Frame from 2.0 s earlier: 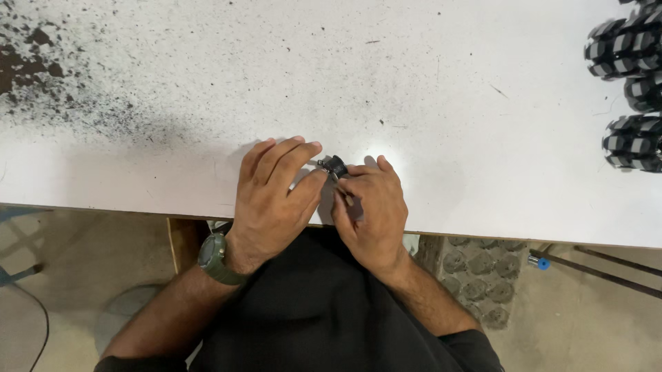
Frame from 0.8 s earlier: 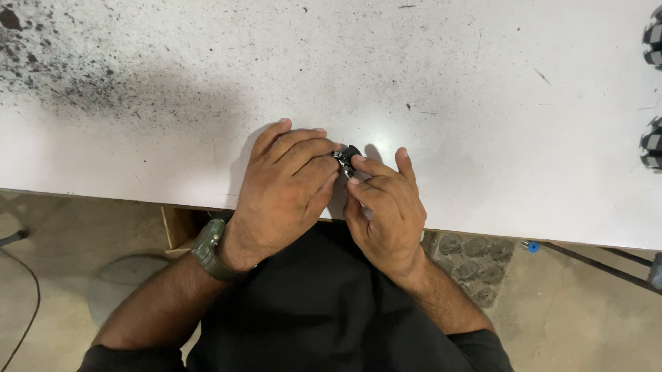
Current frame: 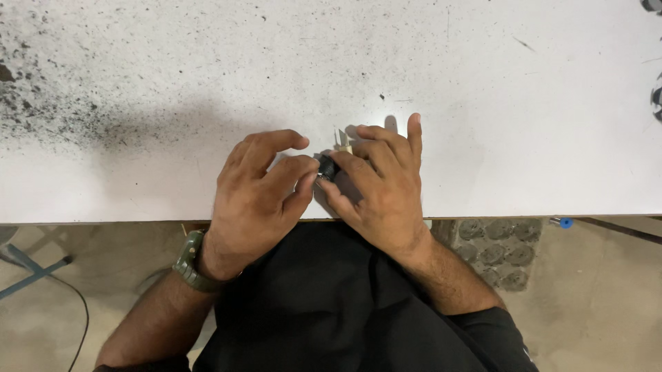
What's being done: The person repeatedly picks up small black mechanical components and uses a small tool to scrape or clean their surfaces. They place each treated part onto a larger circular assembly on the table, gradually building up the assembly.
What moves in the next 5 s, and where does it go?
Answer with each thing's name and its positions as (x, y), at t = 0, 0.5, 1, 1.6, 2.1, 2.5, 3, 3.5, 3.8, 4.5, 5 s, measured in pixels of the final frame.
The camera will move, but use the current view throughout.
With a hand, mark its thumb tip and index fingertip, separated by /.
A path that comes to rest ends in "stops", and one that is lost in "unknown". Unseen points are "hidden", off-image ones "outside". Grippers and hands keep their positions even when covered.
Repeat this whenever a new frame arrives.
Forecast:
small cream-handled snips: (344, 148) (340, 150) (355, 181) (351, 192) (365, 161) (420, 109) (347, 153) (369, 177) (352, 208) (351, 207) (346, 200)
small black spool component: (327, 167) (327, 171) (330, 170) (334, 171) (351, 142) (402, 90) stops
left hand: (310, 178)/(309, 168) (317, 181)/(314, 172) (318, 184)/(307, 184) (322, 185)/(309, 184) unknown
right hand: (323, 182)/(334, 156) (318, 187)/(329, 162) (344, 190)/(345, 185) (345, 193)/(344, 188) (362, 158)/(359, 156) (420, 116)/(421, 108) (330, 199)/(333, 162) (345, 197)/(352, 181) (345, 202)/(350, 200) (342, 199)/(348, 199) (345, 196)/(346, 207)

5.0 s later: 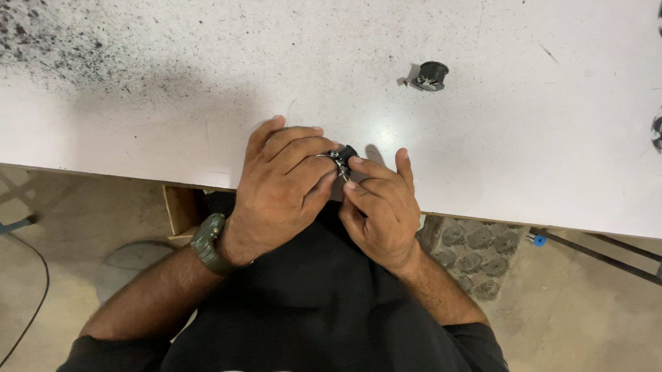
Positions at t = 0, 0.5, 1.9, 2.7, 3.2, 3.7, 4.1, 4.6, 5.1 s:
small cream-handled snips: (351, 186) (383, 152) (354, 150) (355, 151) (363, 148) (359, 198) (366, 196) (436, 139) (398, 149)
small black spool component: (343, 160) (346, 160) (334, 167) (334, 168) (339, 167) (348, 165) (351, 166) (421, 94) (421, 94)
left hand: (332, 171)/(332, 164) (326, 171)/(326, 143) (311, 174)/(316, 174) (321, 183)/(324, 176) (317, 175)/(309, 172) (332, 176)/(321, 176) (331, 171)/(319, 174) unknown
right hand: (349, 183)/(351, 193) (358, 182)/(367, 160) (327, 181)/(342, 159) (327, 184)/(342, 162) (337, 184)/(352, 159) (355, 194)/(361, 191) (358, 191)/(364, 190) (425, 145)/(435, 140) (397, 166)/(385, 160)

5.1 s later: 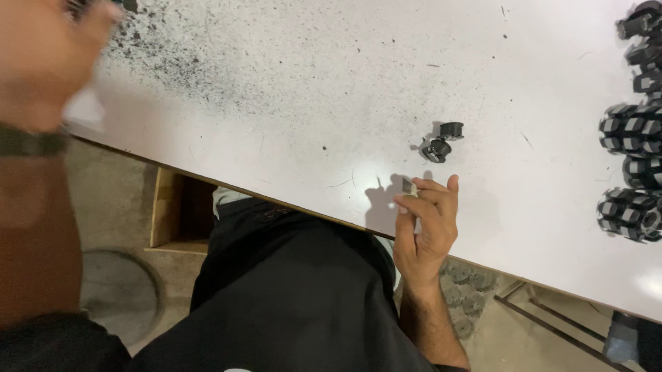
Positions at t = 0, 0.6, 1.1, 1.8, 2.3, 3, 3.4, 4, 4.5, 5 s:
small cream-handled snips: (410, 190) (383, 187) (366, 224) (365, 226) (360, 222) (363, 221) (359, 213) (387, 184) (372, 189) (383, 208)
small black spool component: (79, 8) (369, 195) (367, 194) (366, 194) (361, 195) (362, 195) (362, 194) (361, 195) (356, 200) (363, 201)
left hand: (161, 54)/(150, 36) (347, 207)/(353, 198) (345, 207)/(349, 201) (354, 205)/(353, 202) (349, 204)/(346, 202) (352, 205)/(353, 199) (348, 201)/(352, 196) (339, 197)/(347, 178) (342, 200)/(343, 195) (344, 205)/(336, 204)
right hand: (406, 205)/(398, 197) (354, 209)/(373, 187) (361, 222)/(375, 221) (358, 218)/(367, 217) (357, 221)/(363, 225) (361, 215)/(364, 223) (360, 214)/(361, 218) (357, 210)/(376, 190) (347, 214)/(362, 195) (364, 219)/(374, 211)

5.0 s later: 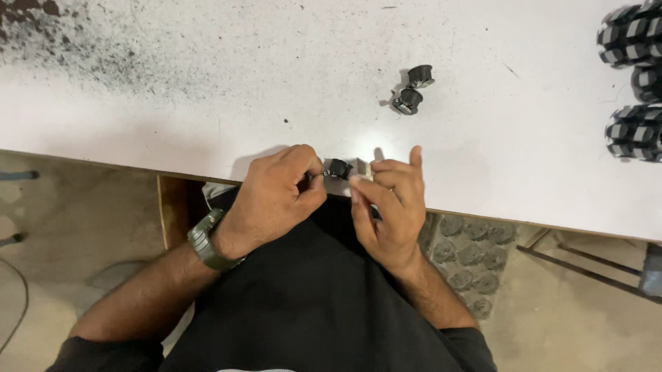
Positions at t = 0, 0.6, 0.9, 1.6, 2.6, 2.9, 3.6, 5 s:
small cream-handled snips: (363, 174) (352, 195) (395, 135) (360, 148) (359, 169) (340, 190) (338, 195) (346, 148)
small black spool component: (337, 169) (342, 171) (395, 114) (402, 113) stops
left hand: (322, 178)/(312, 178) (326, 182)/(317, 182) (274, 74)/(264, 53) unknown
right hand: (347, 189)/(353, 178) (348, 192)/(349, 190) (391, 143)/(392, 137) (365, 169)/(352, 154) (337, 183)/(347, 172) (332, 187)/(339, 183) (330, 187)/(336, 185) (322, 177)/(333, 153)

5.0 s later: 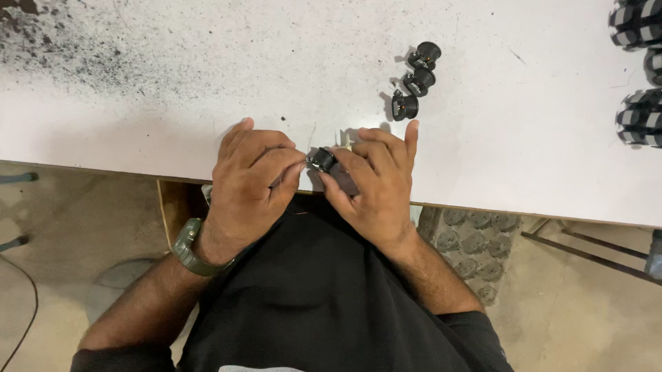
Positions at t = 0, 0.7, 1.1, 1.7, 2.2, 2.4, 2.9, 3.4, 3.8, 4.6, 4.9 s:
small cream-handled snips: (346, 144) (338, 149) (341, 150) (345, 147) (344, 148) (345, 147) (349, 145) (340, 196) (343, 198) (403, 128) (362, 150)
small black spool component: (322, 159) (321, 166) (321, 167) (326, 167) (323, 166) (327, 166) (324, 166) (329, 172) (329, 173) (396, 113) (400, 114)
left hand: (301, 164)/(300, 155) (310, 180)/(310, 172) (295, 173)/(292, 168) (302, 184)/(311, 148) (258, 203)/(250, 179) (296, 202)/(307, 155) (308, 177)/(300, 174) (314, 183)/(305, 182) (313, 179)/(304, 178) (157, 33)/(125, 18) (302, 137)/(281, 109)
right hand: (323, 174)/(333, 149) (318, 181)/(330, 160) (322, 182)/(331, 158) (328, 182)/(337, 157) (326, 180)/(335, 158) (326, 179)/(336, 156) (330, 182)/(341, 159) (334, 193)/(338, 190) (335, 192)/(338, 191) (401, 140)/(397, 129) (353, 180)/(352, 156)

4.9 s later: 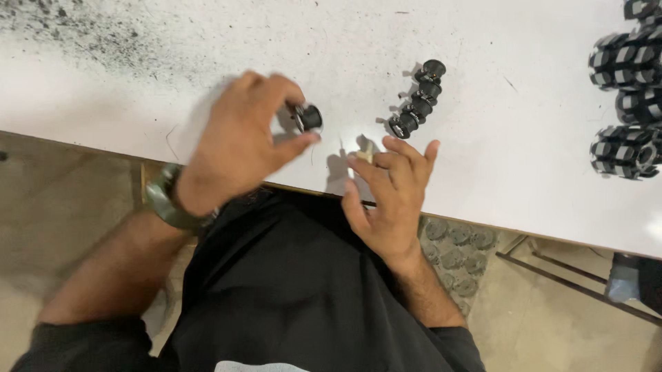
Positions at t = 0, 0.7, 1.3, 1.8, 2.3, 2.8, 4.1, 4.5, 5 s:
small cream-handled snips: (363, 156) (349, 145) (336, 192) (336, 193) (338, 193) (337, 188) (333, 183) (349, 144) (337, 148)
small black spool component: (307, 119) (326, 163) (327, 162) (326, 163) (327, 158) (327, 158) (326, 158) (326, 158) (320, 164)
left hand: (306, 139)/(287, 109) (303, 171)/(304, 165) (311, 178)/(313, 176) (316, 172)/(313, 175) (307, 174)/(307, 172) (312, 173)/(311, 172) (306, 171)/(308, 161) (302, 166)/(315, 139) (306, 172)/(310, 159)
right hand: (352, 184)/(354, 160) (320, 178)/(339, 157) (330, 187)/(336, 185) (328, 187)/(334, 185) (332, 186)/(337, 186) (330, 182)/(335, 180) (333, 180)/(330, 182) (328, 172)/(341, 149) (317, 177)/(328, 157)

